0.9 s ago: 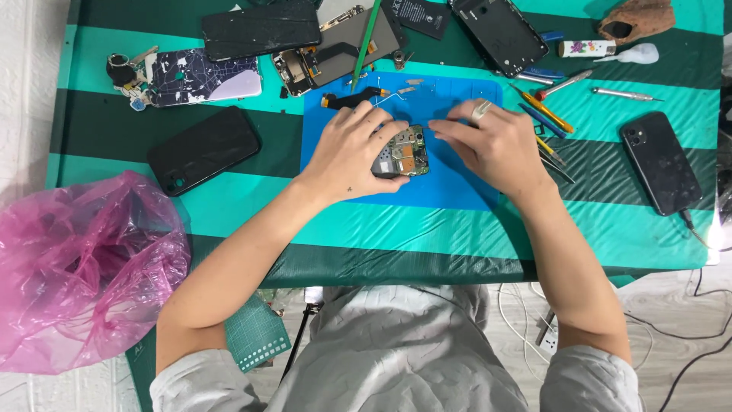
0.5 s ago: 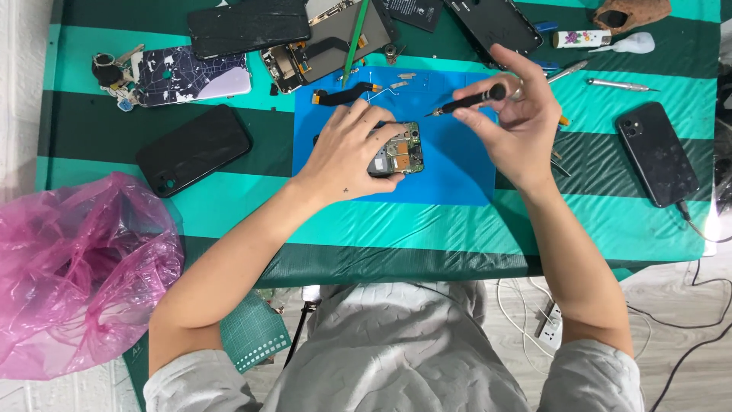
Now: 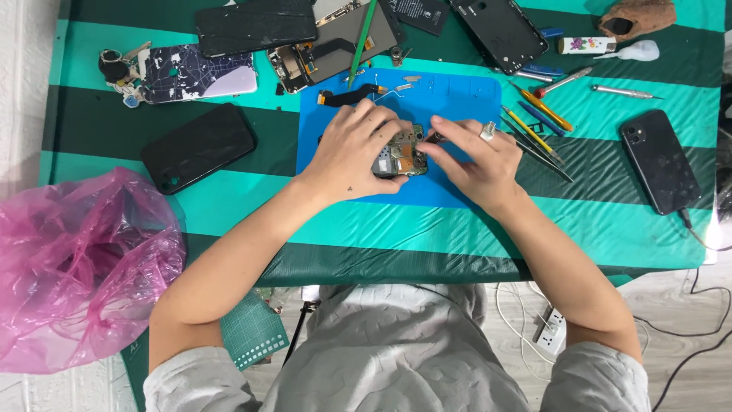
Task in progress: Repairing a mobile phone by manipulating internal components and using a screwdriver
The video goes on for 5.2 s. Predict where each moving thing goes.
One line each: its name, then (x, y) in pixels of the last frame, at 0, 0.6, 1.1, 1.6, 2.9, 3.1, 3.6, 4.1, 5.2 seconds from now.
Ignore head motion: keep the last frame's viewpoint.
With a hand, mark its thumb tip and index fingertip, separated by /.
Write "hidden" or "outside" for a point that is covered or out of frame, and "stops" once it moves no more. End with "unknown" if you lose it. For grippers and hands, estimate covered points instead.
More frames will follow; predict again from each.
right hand: (424, 146)/(433, 120) (425, 141)/(437, 115) (427, 138)/(440, 111) (428, 137)/(442, 109) (422, 148)/(431, 127) (410, 159)/(406, 151) (418, 148)/(415, 130) (418, 148)/(420, 125) (436, 146)/(422, 129)

